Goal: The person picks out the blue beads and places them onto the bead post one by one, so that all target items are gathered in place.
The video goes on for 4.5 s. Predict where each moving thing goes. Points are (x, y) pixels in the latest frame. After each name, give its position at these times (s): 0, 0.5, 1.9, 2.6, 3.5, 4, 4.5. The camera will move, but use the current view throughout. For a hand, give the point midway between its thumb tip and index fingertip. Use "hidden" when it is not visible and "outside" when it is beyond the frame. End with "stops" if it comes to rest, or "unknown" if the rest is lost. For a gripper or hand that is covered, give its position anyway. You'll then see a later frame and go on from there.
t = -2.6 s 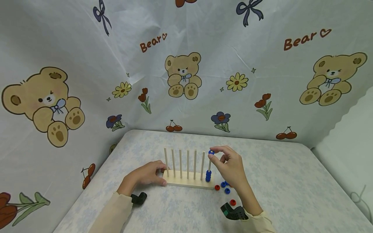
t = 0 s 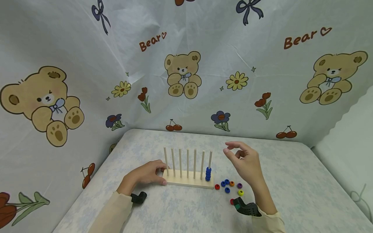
right hand: (227, 148) (232, 148) (242, 165) (240, 173) (231, 183) (231, 186) (229, 188)

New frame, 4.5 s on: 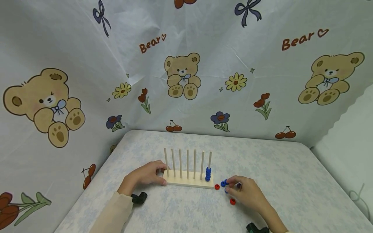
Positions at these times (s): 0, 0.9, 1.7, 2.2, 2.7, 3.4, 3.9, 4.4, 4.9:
blue bead: (227, 190) (227, 189) (227, 189) (227, 190) (227, 190) (227, 188) (227, 185) (228, 183) (229, 177)
right hand: (228, 188) (228, 190) (228, 192) (228, 194) (228, 194) (228, 192) (228, 189) (229, 186) (231, 179)

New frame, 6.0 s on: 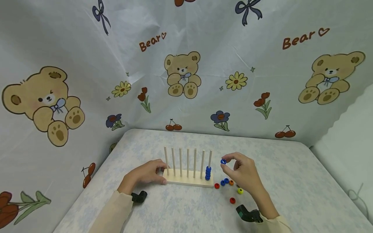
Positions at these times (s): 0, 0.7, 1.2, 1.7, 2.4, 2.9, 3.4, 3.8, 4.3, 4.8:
blue bead: (223, 162) (222, 149) (221, 147) (219, 147) (214, 149) (211, 150) (211, 151) (211, 151) (211, 152) (209, 165)
right hand: (225, 164) (223, 152) (223, 149) (220, 148) (214, 151) (212, 152) stops

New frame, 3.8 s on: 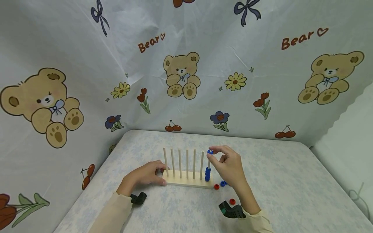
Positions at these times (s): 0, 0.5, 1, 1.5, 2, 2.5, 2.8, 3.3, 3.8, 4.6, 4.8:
blue bead: (210, 152) (210, 153) (208, 167) stops
right hand: (210, 153) (211, 154) (212, 154) (215, 152) (226, 148) (235, 147) (238, 148) (242, 153) (239, 160) (232, 170) (231, 172)

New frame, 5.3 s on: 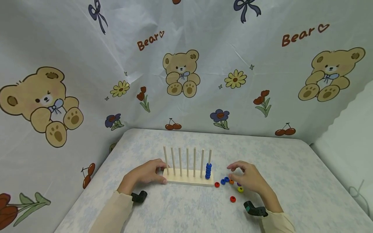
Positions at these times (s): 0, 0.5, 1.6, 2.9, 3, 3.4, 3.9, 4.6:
blue bead: (227, 179) (227, 179) (226, 179) (226, 180) (226, 180) (227, 179) (227, 176) (230, 166)
right hand: (231, 172) (229, 176) (227, 182) (228, 182) (228, 182) (229, 181) (229, 178) (232, 167)

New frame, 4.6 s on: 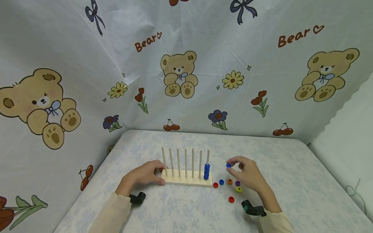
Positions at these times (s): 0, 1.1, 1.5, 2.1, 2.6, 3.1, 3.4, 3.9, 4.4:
blue bead: (228, 166) (227, 150) (223, 148) (217, 147) (212, 147) (209, 148) (208, 149) stops
right hand: (230, 168) (229, 151) (224, 148) (219, 148) (213, 149) (210, 150) (209, 150) stops

